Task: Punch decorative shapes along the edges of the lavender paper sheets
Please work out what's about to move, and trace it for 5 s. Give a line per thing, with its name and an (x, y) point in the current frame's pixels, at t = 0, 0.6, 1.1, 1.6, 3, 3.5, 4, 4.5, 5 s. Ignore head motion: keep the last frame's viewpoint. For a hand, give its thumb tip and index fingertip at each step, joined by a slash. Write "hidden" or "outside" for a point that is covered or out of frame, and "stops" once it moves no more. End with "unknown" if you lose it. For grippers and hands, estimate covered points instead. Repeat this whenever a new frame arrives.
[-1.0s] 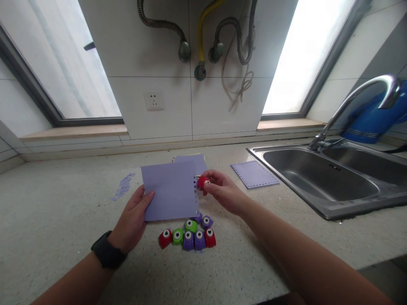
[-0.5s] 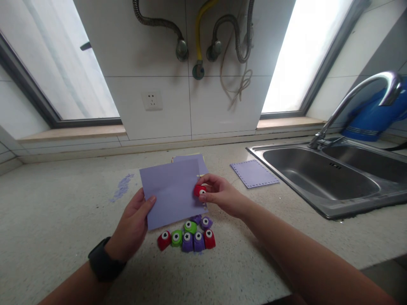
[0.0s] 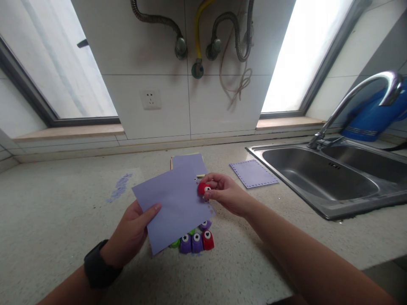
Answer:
lavender paper sheet with one punched edge: (172, 205) (172, 204) (169, 200) (170, 202) (161, 212) (170, 215) (173, 215) stops
red craft punch: (204, 190) (210, 179) (214, 177) (215, 183) (211, 188) (214, 188) (208, 187) (206, 190) (205, 191)
left hand: (162, 203)/(162, 195) (162, 203)/(164, 199) (158, 205)/(159, 202) (157, 209)/(161, 200) (157, 216)/(164, 207) (160, 208)/(158, 209) (164, 206)/(164, 207) stops
right hand: (203, 196)/(202, 184) (210, 178)/(208, 177) (214, 187)/(214, 171) (213, 199)/(217, 177) (210, 205)/(208, 178) (216, 189)/(210, 184) (208, 186)/(205, 187) (206, 188)/(204, 191) (205, 190)/(203, 193)

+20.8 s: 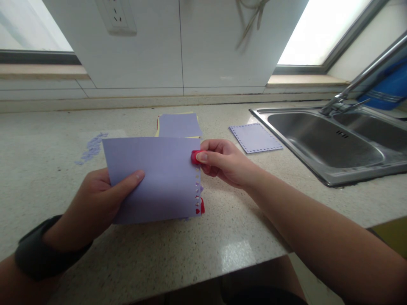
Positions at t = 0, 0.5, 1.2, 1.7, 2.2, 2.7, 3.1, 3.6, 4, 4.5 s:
lavender paper sheet with one punched edge: (155, 180) (156, 179) (155, 179) (155, 179) (157, 182) (160, 186) (160, 189) stops
left hand: (145, 172)/(145, 172) (145, 171)/(145, 172) (143, 172)/(144, 173) (145, 172)/(145, 172) (147, 175)/(151, 172) (147, 180)/(151, 179) (145, 182)/(147, 179) (147, 180)/(144, 179) (147, 182)/(150, 180) (149, 181)/(145, 182)

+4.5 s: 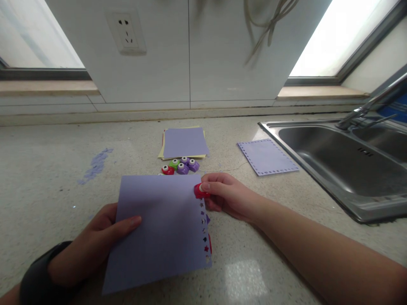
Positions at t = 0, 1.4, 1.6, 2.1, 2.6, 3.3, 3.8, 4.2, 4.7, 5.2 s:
red craft punch: (202, 191) (200, 193) (200, 194) (200, 193) (200, 193) (200, 194) (200, 195) (200, 195) (200, 196) (203, 199)
left hand: (149, 219)/(145, 214) (141, 224)/(144, 214) (142, 224)/(146, 214) (141, 225)/(143, 214) (143, 224)/(148, 210) (145, 222)/(149, 209) (143, 224)/(148, 210) (143, 225)/(149, 210) (144, 223)/(150, 208) (142, 224)/(147, 211)
right hand: (197, 187)/(204, 196) (197, 193)/(204, 201) (197, 193)/(204, 201) (197, 193)/(205, 201) (196, 192)/(203, 200) (196, 193)/(204, 200) (196, 194)/(205, 202) (196, 193)/(205, 203) (196, 196)/(206, 204) (195, 202)/(208, 200)

